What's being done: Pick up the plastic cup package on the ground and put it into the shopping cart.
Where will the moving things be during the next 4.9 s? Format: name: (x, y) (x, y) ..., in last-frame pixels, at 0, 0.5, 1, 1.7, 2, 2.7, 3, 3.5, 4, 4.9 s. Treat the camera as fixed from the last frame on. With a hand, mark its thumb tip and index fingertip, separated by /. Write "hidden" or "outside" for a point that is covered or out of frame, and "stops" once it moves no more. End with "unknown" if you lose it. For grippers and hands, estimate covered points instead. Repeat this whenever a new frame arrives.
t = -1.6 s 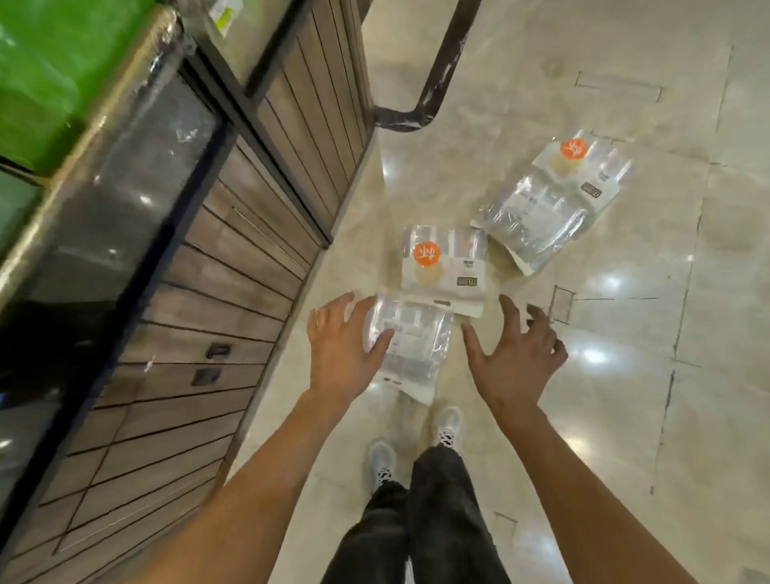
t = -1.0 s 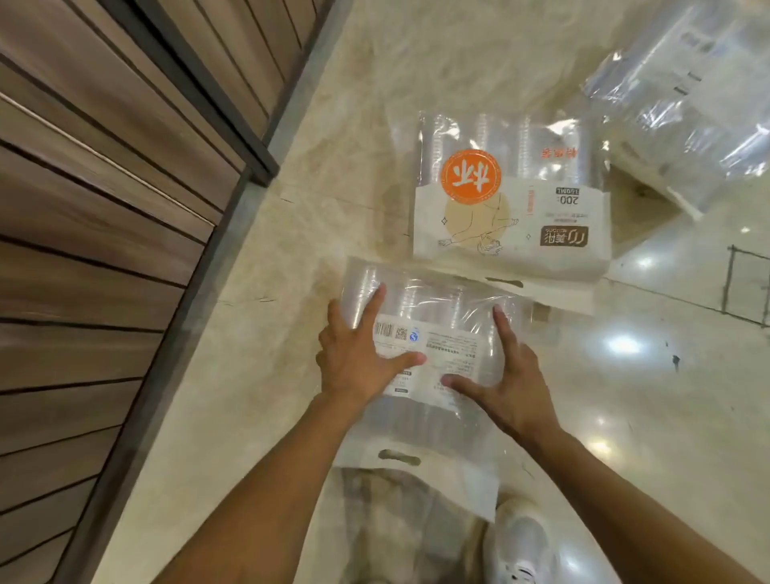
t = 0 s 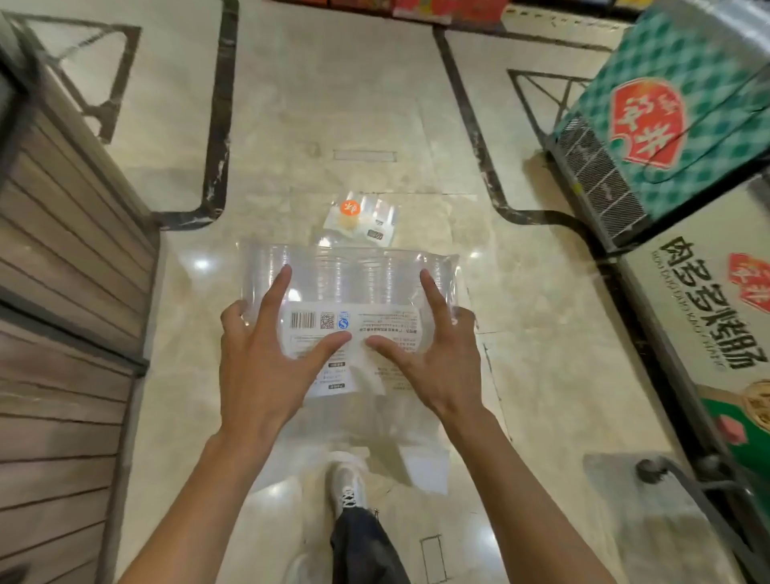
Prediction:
clear plastic cup package: (351, 359) hidden hidden hidden hidden hidden outside outside outside outside

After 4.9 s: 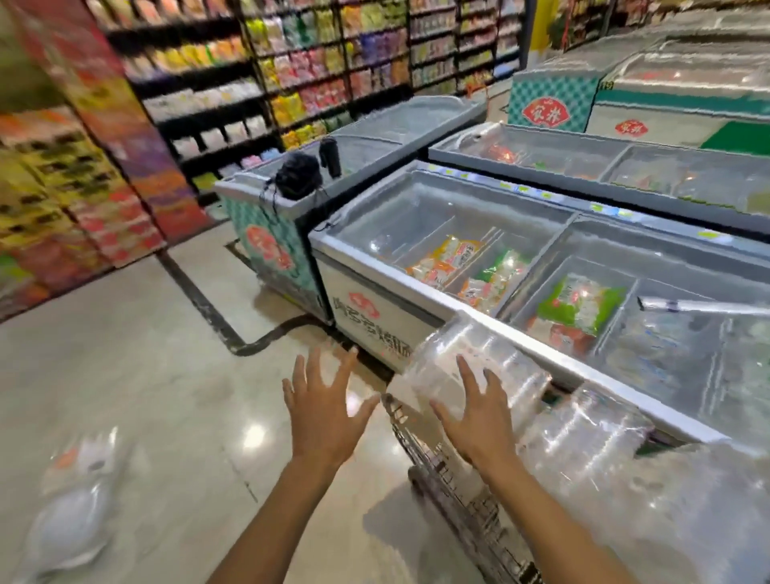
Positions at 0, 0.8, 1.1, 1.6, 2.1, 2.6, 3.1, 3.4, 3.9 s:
clear plastic cup package: (84, 459) (84, 459) (84, 459) (84, 459) (84, 459) (84, 459) (85, 456) (90, 460) (52, 392)
left hand: (376, 392)/(350, 350) outside outside outside outside outside (70, 455)/(56, 450) (77, 452)/(57, 453) (32, 392)/(4, 393)
right hand: (430, 394)/(461, 355) (40, 510)/(83, 452) (12, 488)/(58, 445) outside/(1, 394) outside (12, 415)/(35, 397) (83, 447)/(99, 431) (89, 453)/(105, 429) (44, 382)/(66, 361)

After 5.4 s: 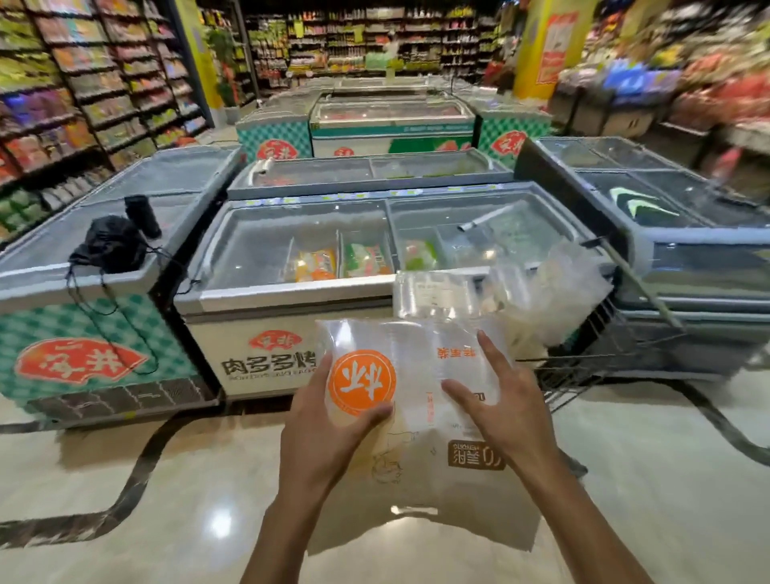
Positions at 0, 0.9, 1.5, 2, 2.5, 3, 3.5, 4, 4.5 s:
clear plastic cup package: (421, 421) (561, 309) (585, 297) (593, 284) (589, 279) (559, 290) (558, 284) (530, 330) (524, 311)
left hand: (391, 407)/(331, 348) (530, 296)/(503, 265) (559, 281)/(538, 277) (563, 260)/(537, 262) (565, 257)/(540, 259) (538, 267)/(516, 273) (539, 277)/(514, 271) (517, 322)/(496, 315) (504, 308)/(475, 306)
right hand: (447, 379)/(482, 327) (604, 279)/(615, 273) (614, 290)/(610, 283) (615, 276)/(614, 270) (613, 268)/(611, 265) (587, 268)/(588, 271) (589, 271)/(591, 267) (553, 326)/(563, 322) (543, 304)/(544, 301)

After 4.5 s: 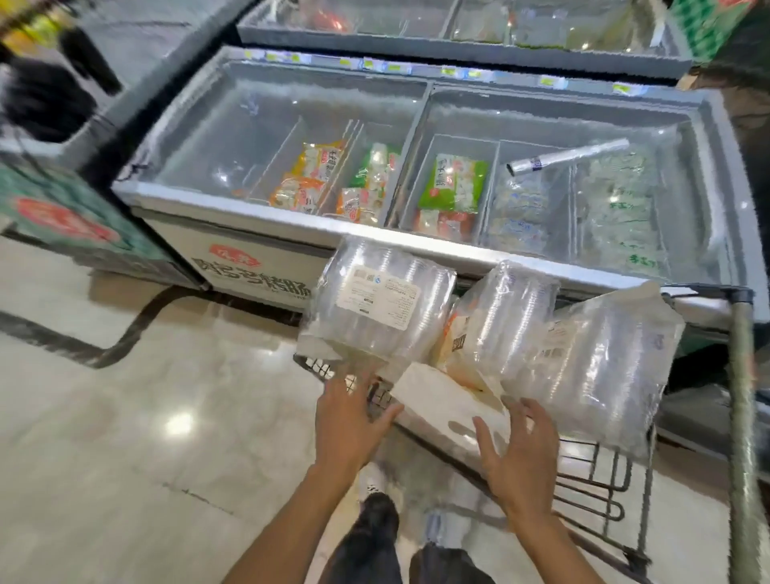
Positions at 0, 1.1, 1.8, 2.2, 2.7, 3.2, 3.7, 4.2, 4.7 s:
left hand: (402, 400)/(372, 366) outside outside outside outside outside outside outside outside
right hand: (481, 419)/(503, 401) outside outside outside outside outside outside outside outside

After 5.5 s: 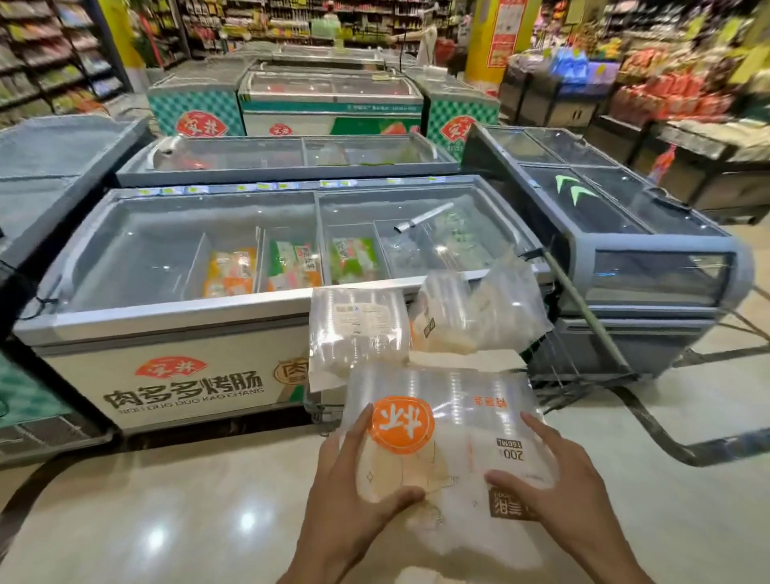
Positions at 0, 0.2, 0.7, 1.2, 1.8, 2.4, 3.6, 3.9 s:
clear plastic cup package: (448, 464) (474, 418) (510, 336) (487, 338) (474, 343) (458, 334) hidden hidden
left hand: (427, 494)/(373, 402) (440, 418)/(407, 366) (478, 327)/(452, 293) (460, 314)/(439, 304) (456, 322)/(429, 316) (417, 311)/(386, 296) unknown
right hand: (484, 481)/(517, 408) (518, 424)/(539, 368) (551, 334)/(555, 312) (513, 305)/(518, 309) (510, 306)/(515, 321) (479, 301)/(495, 298) outside unknown

